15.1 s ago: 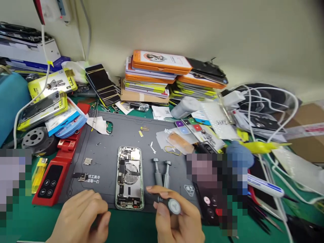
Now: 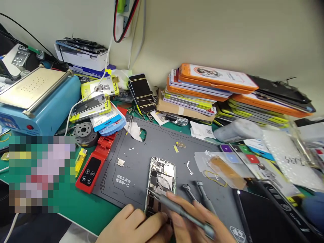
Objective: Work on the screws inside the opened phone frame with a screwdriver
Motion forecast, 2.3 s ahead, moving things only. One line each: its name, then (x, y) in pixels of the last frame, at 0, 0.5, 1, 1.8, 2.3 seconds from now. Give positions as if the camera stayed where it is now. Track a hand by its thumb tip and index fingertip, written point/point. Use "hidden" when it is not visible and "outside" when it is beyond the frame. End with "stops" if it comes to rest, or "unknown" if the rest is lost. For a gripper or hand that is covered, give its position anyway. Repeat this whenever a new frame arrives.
gray precision screwdriver: hidden outside (209, 239) stops
left hand: (162, 232)/(163, 229) outside/(171, 232) outside/(183, 240) outside outside

